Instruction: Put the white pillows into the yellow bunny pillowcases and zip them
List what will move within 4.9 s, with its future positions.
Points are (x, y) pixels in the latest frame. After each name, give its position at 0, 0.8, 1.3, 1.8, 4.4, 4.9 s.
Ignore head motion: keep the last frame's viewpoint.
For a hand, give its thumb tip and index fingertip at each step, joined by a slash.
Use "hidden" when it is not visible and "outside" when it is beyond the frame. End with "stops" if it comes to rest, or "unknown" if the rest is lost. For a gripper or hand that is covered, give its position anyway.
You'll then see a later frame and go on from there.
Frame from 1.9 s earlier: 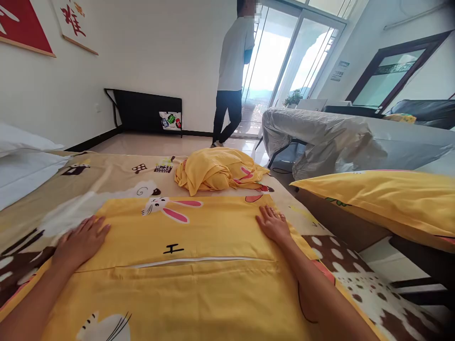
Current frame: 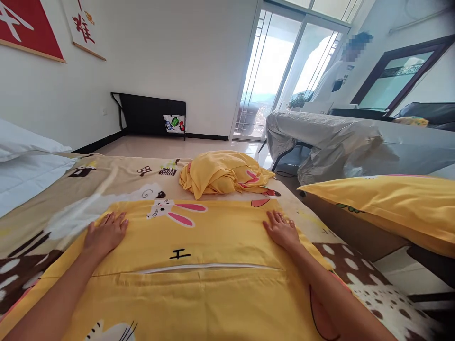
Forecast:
left hand: (128, 220)/(126, 212) (132, 215)/(130, 206) (186, 237)/(188, 223) unknown
right hand: (264, 221)/(266, 212) (268, 215)/(271, 204) (214, 240)/(212, 225) (279, 244)/(275, 231) unknown

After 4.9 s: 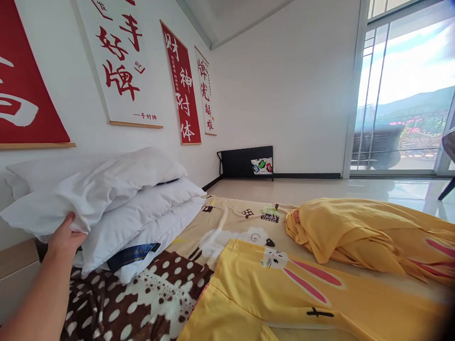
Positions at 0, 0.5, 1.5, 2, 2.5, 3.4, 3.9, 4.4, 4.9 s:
white pillow: (92, 189) (186, 181) (317, 202) (417, 218) outside outside outside outside outside
left hand: (71, 203)/(73, 205) (219, 243)/(216, 222) (244, 336)/(252, 297) (331, 263)/(303, 237) (426, 333)/(381, 297) (330, 300)/(336, 300) (326, 300)/(320, 291) (322, 310)/(320, 308) (336, 337)/(312, 268)

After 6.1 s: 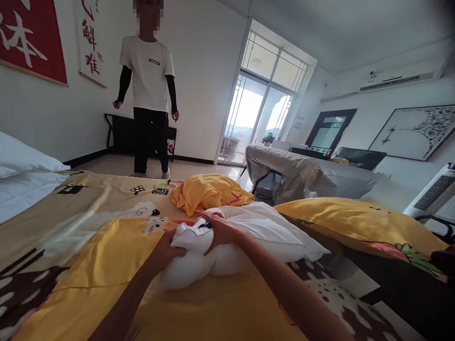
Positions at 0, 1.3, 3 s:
yellow bunny pillowcase: (196, 303) (149, 307) hidden
white pillow: (242, 242) (234, 256) (260, 254)
right hand: (206, 254)/(198, 211) (202, 258)/(196, 248) (196, 245)/(191, 227)

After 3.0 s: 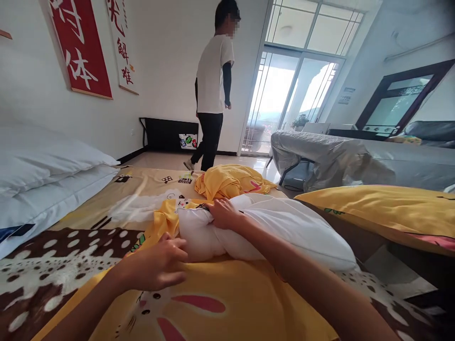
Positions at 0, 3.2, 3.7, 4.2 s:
yellow bunny pillowcase: hidden (185, 245) (180, 235) (185, 236)
white pillow: (267, 230) (265, 232) (252, 224) (252, 224)
right hand: (210, 221)/(207, 207) (215, 252)/(206, 238) (189, 231)/(185, 229) unknown

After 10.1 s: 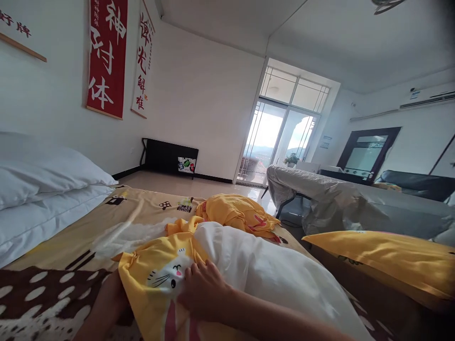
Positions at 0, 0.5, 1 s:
right hand: (178, 299)/(188, 285) (192, 295)/(196, 292) (196, 290)/(200, 291)

